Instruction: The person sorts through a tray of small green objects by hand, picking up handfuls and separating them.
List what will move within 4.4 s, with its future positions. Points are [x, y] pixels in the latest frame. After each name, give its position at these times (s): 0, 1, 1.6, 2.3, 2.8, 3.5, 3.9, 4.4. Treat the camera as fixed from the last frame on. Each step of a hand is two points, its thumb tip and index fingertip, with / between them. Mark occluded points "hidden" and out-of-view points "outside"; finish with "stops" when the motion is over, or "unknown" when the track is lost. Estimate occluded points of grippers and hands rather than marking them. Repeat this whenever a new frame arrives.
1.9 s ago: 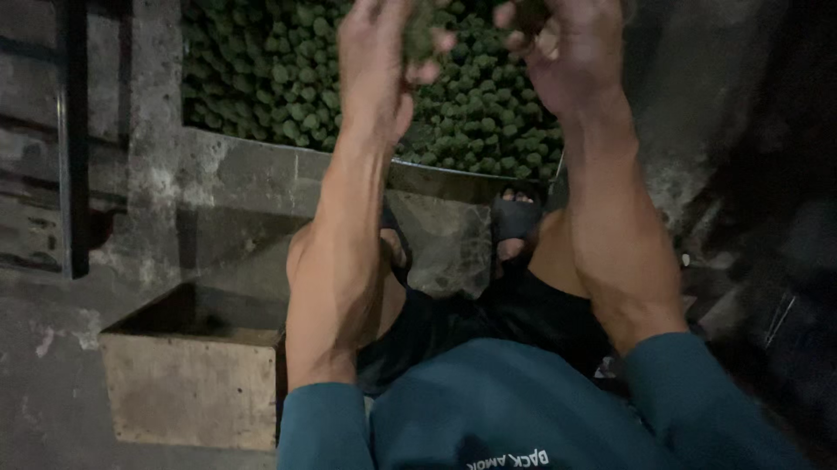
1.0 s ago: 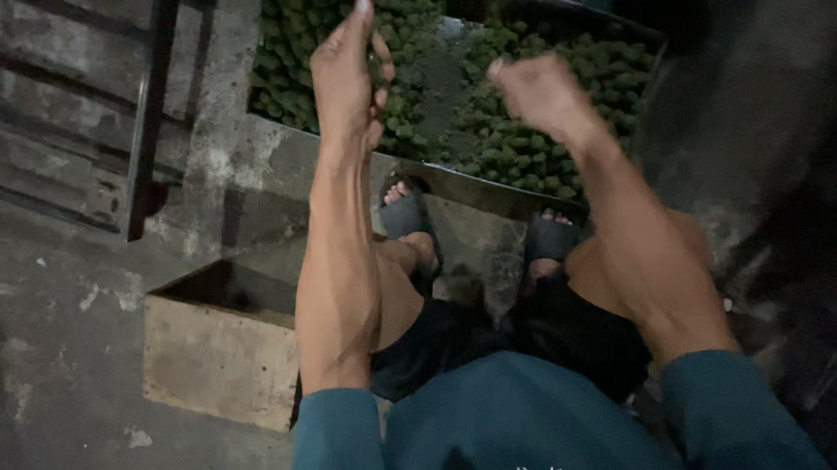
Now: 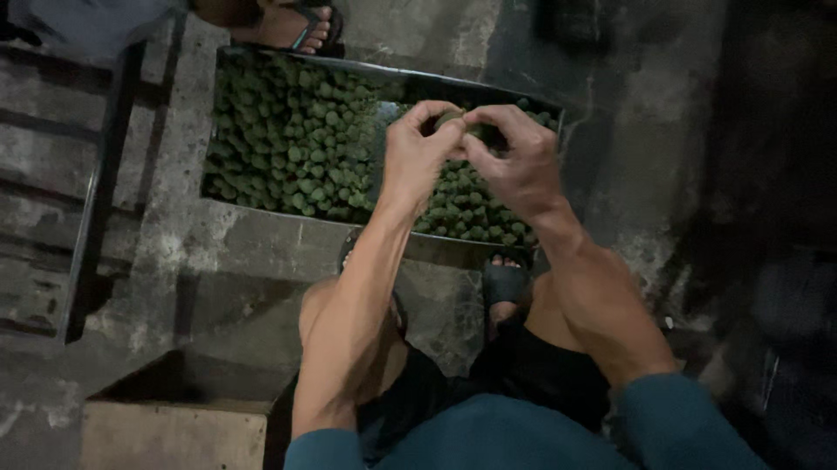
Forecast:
green dough lump: [451, 124] [393, 133] [384, 135] hidden hidden hidden hidden hidden
left hand: [459, 119]/[460, 111] [367, 103]/[396, 107] [374, 104]/[393, 133] [326, 163]/[303, 140] [519, 248]/[505, 229] [503, 219]/[495, 195] [508, 222]/[503, 194] [530, 238]/[526, 215]
right hand: [472, 141]/[476, 119] [572, 97]/[556, 115] [509, 101]/[483, 113] [401, 175]/[399, 160] [407, 193]/[417, 169] [421, 221]/[408, 202] [413, 225]/[413, 214] [439, 215]/[433, 202]

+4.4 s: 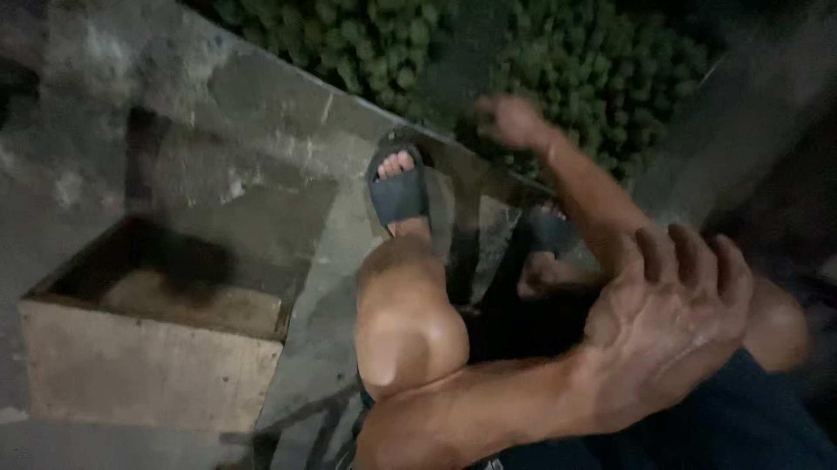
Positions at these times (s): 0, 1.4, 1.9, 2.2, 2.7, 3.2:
left hand: [678, 278]/[690, 249] [683, 276]/[688, 226] [676, 265]/[666, 223] [654, 266]/[652, 240] [619, 262]/[601, 270] [659, 244]/[659, 191]
right hand: [484, 131]/[480, 108] [480, 73]/[467, 55] [492, 9]/[493, 12] [476, 44]/[485, 56] [470, 126]/[456, 108] [526, 77]/[525, 57]

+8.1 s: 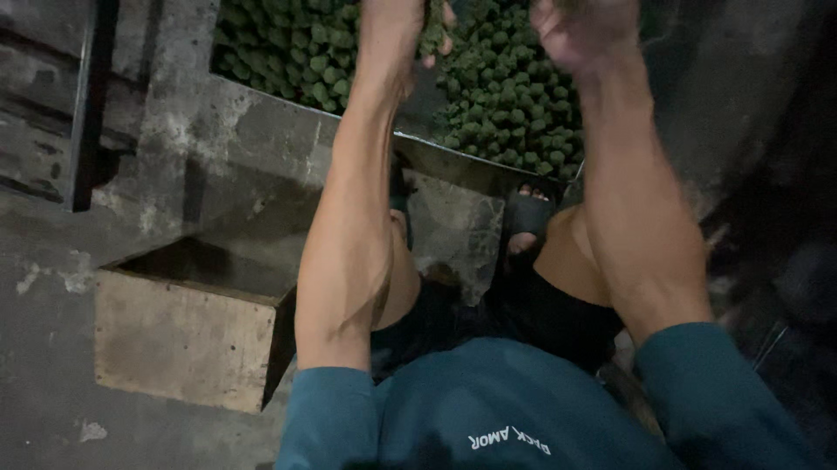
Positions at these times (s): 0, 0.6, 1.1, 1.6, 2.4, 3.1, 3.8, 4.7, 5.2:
handful of green dough: [433, 31] [421, 41] [411, 59] [358, 39] [414, 29] [457, 21] [466, 7] [486, 71] [493, 86]
small green dough ball: hidden hidden hidden hidden hidden outside hidden [577, 66] [567, 89]
left hand: outside/[445, 6] outside/[428, 9] [401, 2]/[416, 43] outside/[369, 24] outside outside outside [486, 26]/[505, 28] [489, 48]/[503, 64]

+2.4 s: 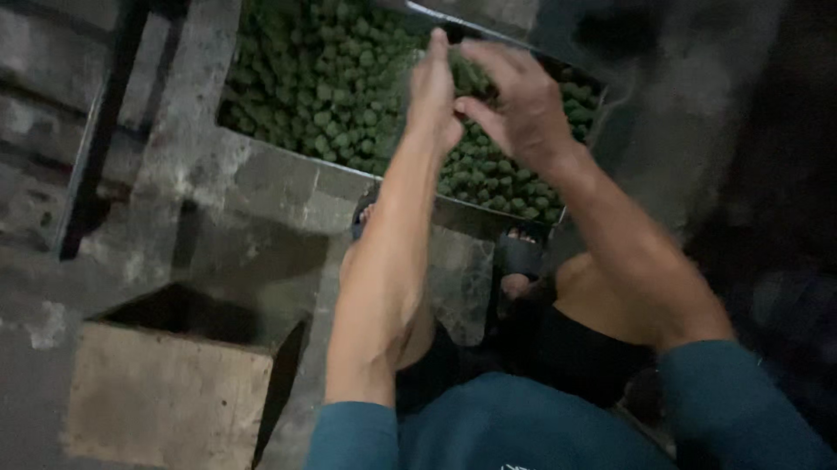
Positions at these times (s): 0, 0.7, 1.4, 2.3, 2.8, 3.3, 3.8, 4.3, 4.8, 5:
handful of green dough: [430, 85] [467, 79] [475, 68] [496, 123] [499, 136] [529, 155] [504, 176] [491, 183] [497, 176] [508, 183]
small green dough ball: hidden [509, 56] hidden [576, 122] [568, 141] [560, 149] [553, 156] [546, 162] [553, 164] hidden
left hand: [438, 36]/[463, 37] [450, 27]/[470, 55] [463, 12]/[483, 44] [498, 86]/[513, 88] [497, 104]/[509, 117] [532, 121]/[533, 138] [509, 134]/[511, 161] [501, 144]/[503, 172] [501, 137]/[510, 157] [511, 131]/[513, 163]
right hand: [468, 100]/[473, 54] [500, 63]/[493, 43] [500, 50]/[505, 36] [607, 100]/[580, 105] [595, 120]/[578, 120] [598, 123]/[583, 155] [559, 132]/[549, 163] [561, 131]/[542, 151] [570, 135]/[546, 151] [562, 133]/[549, 168]

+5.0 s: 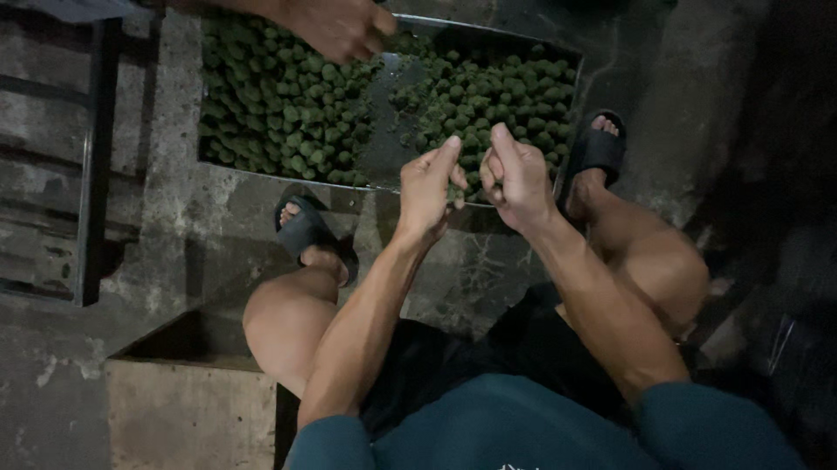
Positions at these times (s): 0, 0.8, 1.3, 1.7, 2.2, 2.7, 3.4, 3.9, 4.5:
handful of green dough: [455, 191] [456, 181] [452, 179] [461, 180] [445, 166] [429, 151] hidden hidden hidden
left hand: [449, 139]/[458, 170] [448, 161]/[461, 157] [433, 146]/[458, 152] [446, 144]/[456, 166] [462, 138]/[463, 180] [411, 118]/[431, 136] [417, 171]/[419, 185] [317, 148]/[306, 115] [354, 212]/[336, 182]
right hand: [501, 132]/[495, 170] [436, 144]/[428, 142] [445, 185]/[439, 153] [463, 177]/[465, 155] [549, 116]/[536, 149] [562, 97]/[534, 120] [481, 177]/[475, 190] [489, 120]/[477, 103] [451, 144]/[432, 134]

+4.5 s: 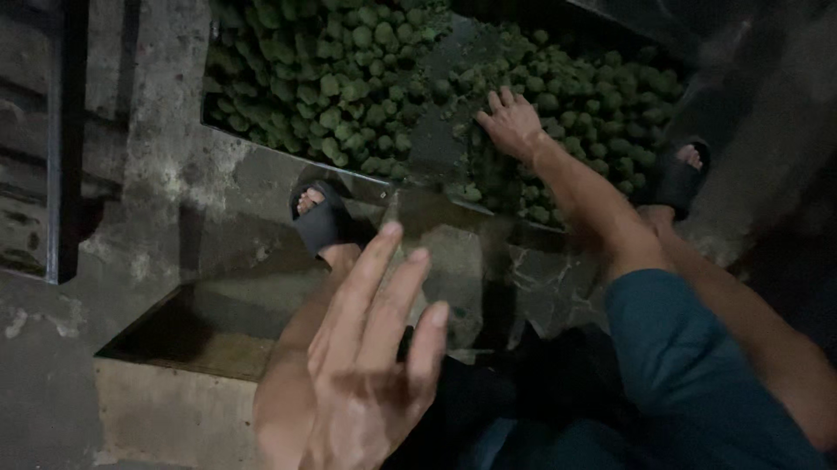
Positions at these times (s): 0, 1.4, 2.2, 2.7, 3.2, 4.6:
left hand: [436, 305]/[416, 263] [439, 314]/[415, 257] [459, 334]/[433, 291] [462, 343]/[438, 288] [472, 347]/[448, 291] [431, 246]/[405, 204]
right hand: [499, 127]/[478, 109] [467, 139]/[455, 118] [479, 143]/[463, 116] [466, 93]/[457, 68] [490, 77]/[487, 68] [480, 76]/[499, 54]

